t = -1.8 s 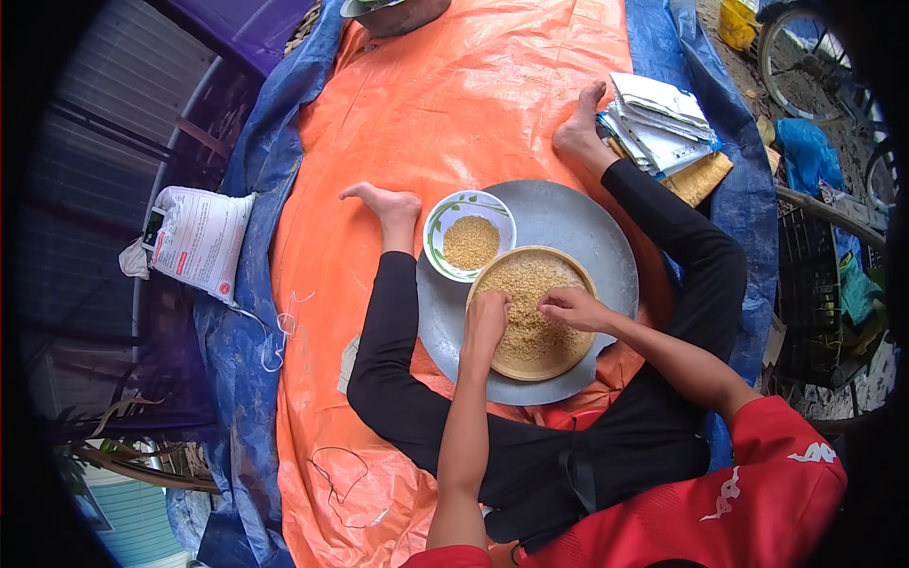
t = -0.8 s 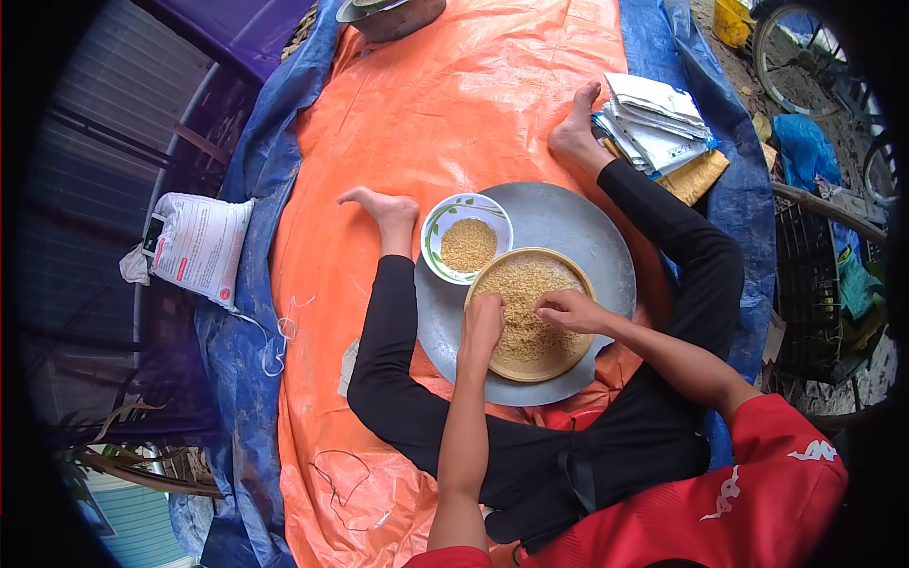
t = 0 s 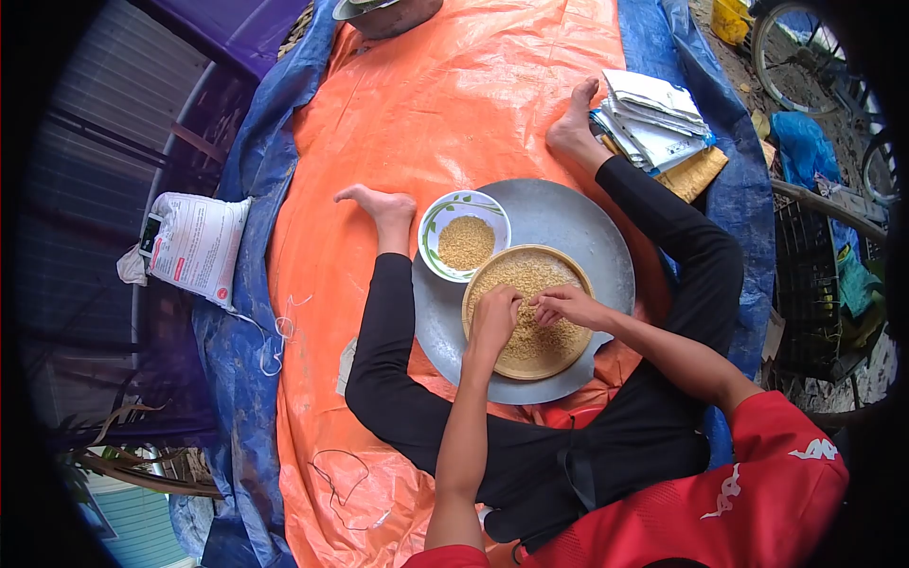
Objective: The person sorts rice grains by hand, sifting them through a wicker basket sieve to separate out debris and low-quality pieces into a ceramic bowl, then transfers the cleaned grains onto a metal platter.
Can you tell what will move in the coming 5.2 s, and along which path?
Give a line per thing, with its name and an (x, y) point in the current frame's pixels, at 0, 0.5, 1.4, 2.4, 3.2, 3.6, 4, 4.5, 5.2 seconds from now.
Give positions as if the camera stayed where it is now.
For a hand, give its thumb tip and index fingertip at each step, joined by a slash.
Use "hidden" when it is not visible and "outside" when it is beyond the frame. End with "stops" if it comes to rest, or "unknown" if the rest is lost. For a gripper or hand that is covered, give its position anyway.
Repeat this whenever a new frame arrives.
left hand: (517, 300)/(518, 295) (538, 305)/(540, 299) (529, 300)/(531, 294) (507, 322)/(508, 322) (511, 316)/(511, 319) (503, 313)/(504, 315) (516, 312)/(514, 310) (526, 308)/(523, 306) (515, 310)/(513, 309)
right hand: (540, 298)/(531, 307) (551, 277)/(538, 295) (549, 283)/(534, 299) stops

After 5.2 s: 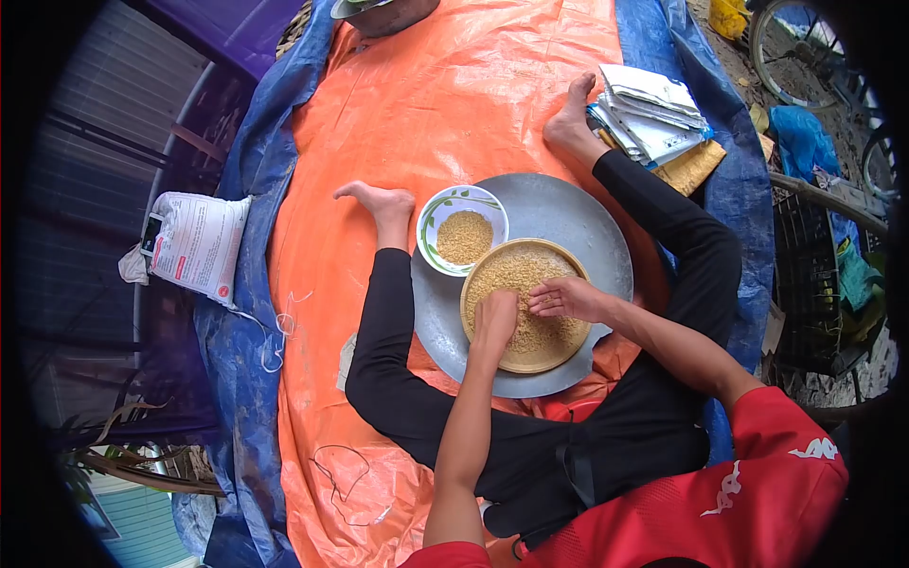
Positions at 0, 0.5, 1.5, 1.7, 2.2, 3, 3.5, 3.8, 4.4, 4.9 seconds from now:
left hand: (513, 303)/(511, 302) (533, 294)/(531, 295) (510, 294)/(508, 295) (536, 298)/(528, 300) (503, 314)/(497, 313) (483, 309)/(486, 307) (481, 303)/(484, 307) (486, 304)/(482, 306) (494, 311)/(492, 308) (493, 310)/(493, 308)
right hand: (544, 280)/(532, 294) (545, 279)/(533, 294) (549, 275)/(535, 290) (549, 275)/(534, 291) (550, 274)/(533, 288) (479, 218)/(477, 221) (535, 250)/(522, 250) (531, 264)/(519, 266) (540, 258)/(526, 264) (566, 256)/(549, 261)

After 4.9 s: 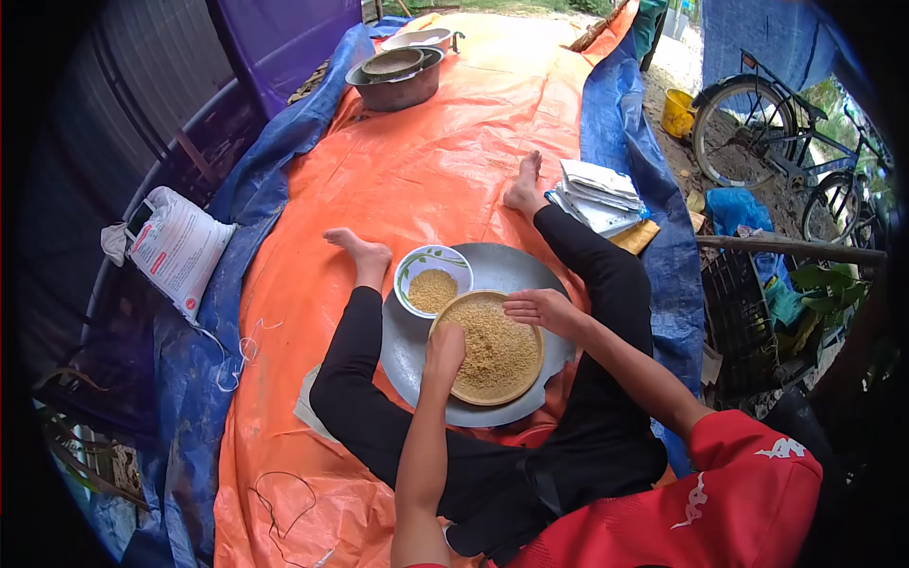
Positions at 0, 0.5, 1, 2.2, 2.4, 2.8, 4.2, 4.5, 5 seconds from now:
stack of folded white and yellow sacks: (602, 203) (602, 203) (602, 203) (604, 228) (603, 225) (606, 234) stops
left hand: (459, 340)/(459, 340) (458, 342)/(457, 341) (462, 348)/(460, 344) (469, 347)/(468, 346) (476, 345)/(474, 343) (501, 351)/(499, 350) (543, 344)/(541, 345) (494, 347)/(491, 344) (477, 343)/(476, 340)
right hand: (523, 291)/(509, 298) (530, 344)/(509, 346) (512, 363)/(490, 364) (578, 233)/(579, 228) (583, 234)/(583, 234) (645, 268)/(646, 266) (762, 218)/(751, 210) (499, 321)/(474, 340) (492, 330)/(467, 339)

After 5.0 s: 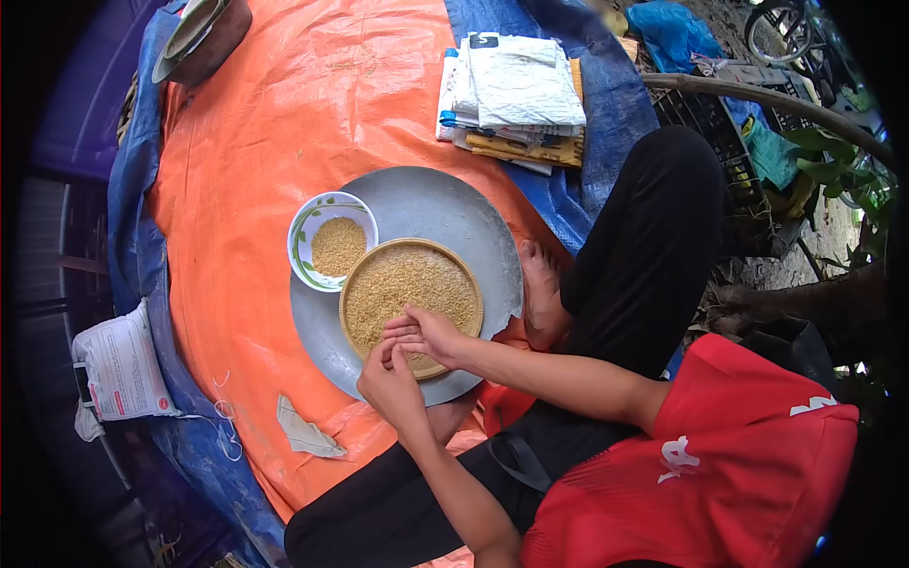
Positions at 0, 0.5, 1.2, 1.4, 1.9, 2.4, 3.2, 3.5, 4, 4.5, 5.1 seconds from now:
large round metal platter: (406, 285) (406, 285) (406, 285) (406, 285) (406, 285) (406, 285) (406, 285) (406, 285) (407, 278) (398, 276) (396, 262)
round wicker sieve of rice grains: (411, 308) (411, 308) (411, 308) (411, 308) (411, 308) (411, 308) (411, 308) (411, 308) (413, 298) (406, 293) (404, 284)
white ceramic bowl with green leaf pattern: (332, 241) (332, 241) (332, 241) (332, 241) (332, 241) (332, 241) (332, 241) (332, 241) (336, 234) (329, 235) (324, 217)
left hand: (394, 347)/(392, 341) (342, 388)/(334, 388) (379, 345)/(376, 339) (375, 334)/(372, 330) (416, 320)/(413, 312) (371, 333)/(367, 334) (414, 334)/(402, 331) (389, 311)/(380, 311) (307, 316)/(310, 330) (321, 351)/(331, 353) (316, 341)/(329, 337)
right hand: (409, 303)/(386, 325) (423, 283)/(391, 309) (412, 294)/(389, 322) (409, 295)/(387, 324) (430, 292)/(413, 302) (421, 306)/(409, 315) (428, 300)/(415, 314) (422, 305)/(409, 319) (410, 303)/(404, 329) (413, 294)/(402, 327) (419, 314)/(415, 351)

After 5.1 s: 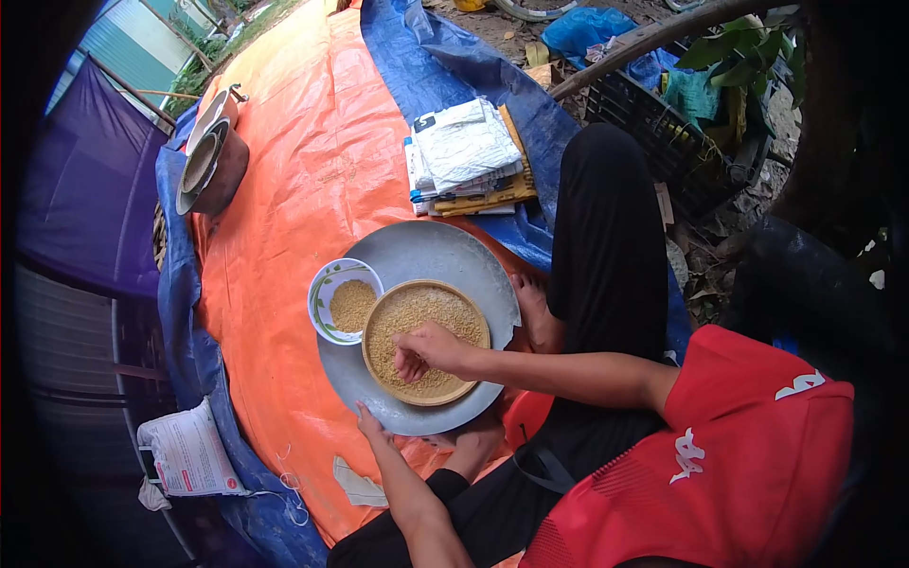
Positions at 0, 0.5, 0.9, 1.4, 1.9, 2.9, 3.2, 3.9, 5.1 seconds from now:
large round metal platter: (418, 327) (402, 302) (398, 299) stops
round wicker sieve of rice grains: (426, 342) (412, 311) (410, 304) stops
white ceramic bowl with green leaf pattern: (347, 301) (332, 290) stops
left hand: (355, 400)/(368, 397) (357, 378)/(373, 379) (355, 373)/(365, 380) (360, 332)/(358, 331) (388, 331)/(391, 331) (390, 333)/(393, 333) (389, 332)/(393, 334) (402, 322)/(401, 320) (407, 324)/(407, 324)
right hand: (396, 336)/(400, 365) (392, 339)/(401, 365) (405, 336)/(411, 360) (416, 332)/(414, 347) (420, 323)/(417, 339) (423, 319)/(416, 331) (424, 319)/(417, 331) (431, 312)/(422, 323) (431, 314)/(423, 325)

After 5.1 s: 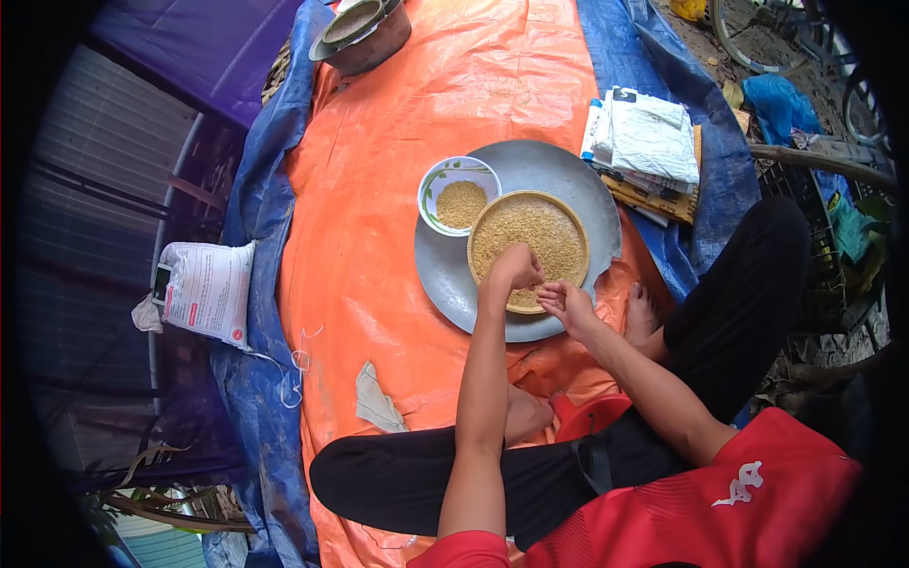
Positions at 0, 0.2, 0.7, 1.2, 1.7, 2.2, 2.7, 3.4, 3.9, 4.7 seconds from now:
left hand: (536, 278)/(535, 278) (539, 276)/(540, 275) (513, 278)/(513, 281) (541, 286)/(538, 287) (524, 282)/(515, 282) (525, 282)/(515, 283) (549, 285)/(542, 284) (536, 275)/(525, 278) (527, 276)/(521, 278) (566, 285)/(553, 295)

